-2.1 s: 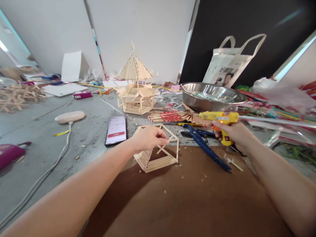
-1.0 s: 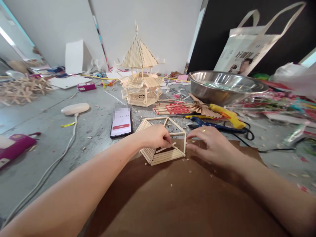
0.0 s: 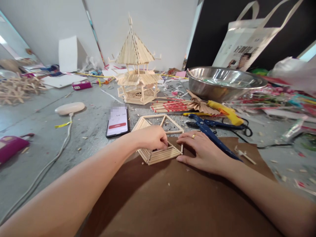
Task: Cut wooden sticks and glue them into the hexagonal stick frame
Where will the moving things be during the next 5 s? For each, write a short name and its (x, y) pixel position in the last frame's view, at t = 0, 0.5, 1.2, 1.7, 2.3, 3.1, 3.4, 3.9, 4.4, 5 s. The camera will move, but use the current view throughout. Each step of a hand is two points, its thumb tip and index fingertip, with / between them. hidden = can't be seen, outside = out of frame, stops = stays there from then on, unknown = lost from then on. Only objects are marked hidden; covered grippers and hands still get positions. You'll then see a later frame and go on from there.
left hand: (165, 148)/(166, 150) (165, 149)/(166, 151) (166, 149)/(165, 150) (164, 150)/(167, 151) (163, 150)/(167, 150) (162, 151)/(167, 151) stops

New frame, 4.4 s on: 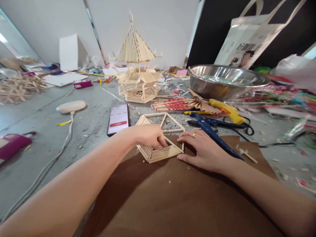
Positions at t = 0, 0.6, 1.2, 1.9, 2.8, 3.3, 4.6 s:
left hand: (161, 150)/(170, 150) (160, 149)/(169, 150) (161, 149)/(168, 150) (160, 149)/(167, 151) (160, 149)/(167, 151) (160, 149)/(166, 151) (163, 142)/(168, 145)

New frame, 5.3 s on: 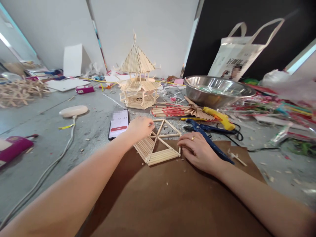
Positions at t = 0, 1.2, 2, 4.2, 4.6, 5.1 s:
hexagonal stick frame: (157, 142) (161, 145) (162, 149) stops
left hand: (154, 126)/(152, 126) (157, 127)/(157, 126) (159, 127)/(159, 129) (169, 106)/(162, 105) (167, 104)/(157, 103) (169, 105)/(158, 106)
right hand: (185, 148)/(179, 146) (183, 166)/(181, 168) (184, 152)/(180, 151) (187, 144)/(183, 142) stops

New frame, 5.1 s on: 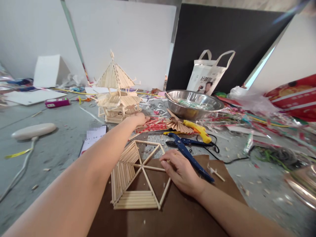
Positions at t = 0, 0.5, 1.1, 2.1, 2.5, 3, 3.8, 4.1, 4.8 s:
long wooden stick: hidden (170, 127) (147, 174) (153, 168) (154, 159) (155, 158) (157, 164) (158, 166) (153, 179)
left hand: (151, 118)/(141, 119) (153, 130)/(150, 135) (147, 178)/(149, 173) (137, 171)/(136, 174) (141, 168)/(142, 169) (145, 168)/(146, 167) (149, 172)/(149, 172) (152, 176)/(150, 175) (152, 183)/(151, 181)
right hand: (165, 162)/(161, 163) (170, 158)/(170, 145) (159, 176)/(157, 174) (160, 173)/(164, 168) (164, 161)/(162, 152) (182, 146)/(173, 137) (166, 168)/(162, 168) (177, 152)/(174, 141) (164, 166)/(161, 164)

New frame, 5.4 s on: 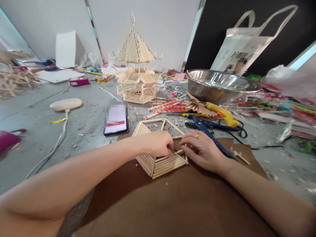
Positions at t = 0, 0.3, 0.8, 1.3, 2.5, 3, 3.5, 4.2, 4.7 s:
long wooden stick: (175, 153) (174, 154) (174, 154) (174, 154) (185, 127) (183, 111) (175, 102) (195, 107) (178, 109)
blue cutting pliers: (205, 130) (205, 130) (205, 130) (205, 130) (205, 130) (207, 126) (235, 98) (235, 105) (237, 108)
left hand: (173, 156)/(171, 156) (173, 158)/(169, 157) (172, 158)/(169, 158) (174, 155)/(169, 158) (175, 134)/(172, 139) (176, 119)/(173, 127) (172, 109)/(171, 117) (185, 116)/(186, 124) (175, 113)/(175, 120)
right hand: (185, 148)/(181, 146) (183, 153)/(179, 151) (181, 154)/(178, 153) (182, 155)/(179, 154) (201, 130)/(200, 119) (208, 132)/(210, 132) (217, 115)/(218, 115) (210, 132)/(204, 127) (213, 133)/(200, 141)

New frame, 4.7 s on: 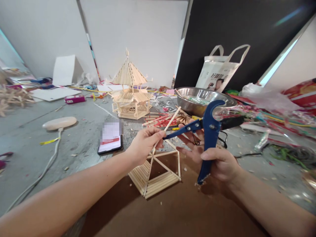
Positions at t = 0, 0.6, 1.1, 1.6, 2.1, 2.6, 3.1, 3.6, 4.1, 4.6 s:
long wooden stick: (167, 128) (170, 121) (182, 131) (182, 133) (184, 134) (183, 136) (179, 135) (177, 134) (177, 133) (182, 130)
blue cutting pliers: (209, 130) (192, 131) (182, 145) (181, 146) (181, 146) (181, 147) (180, 147) (180, 147) (181, 145) (183, 145)
left hand: (164, 132)/(165, 138) (165, 131)/(165, 134) (171, 142)/(168, 149) (172, 142)/(168, 149) (172, 147)/(171, 152) (169, 148)/(168, 155) (171, 145)/(168, 156) (172, 146)/(168, 157) (171, 144)/(170, 149) (172, 141)/(171, 149)
right hand: (197, 148)/(187, 156) (195, 146)/(192, 132) (193, 158)/(183, 139) (192, 158)/(182, 141) (190, 158)/(183, 146) (186, 157)/(184, 146) (191, 158)/(186, 151) (190, 158)/(188, 156) (186, 154)/(188, 153) (186, 154)/(183, 145)

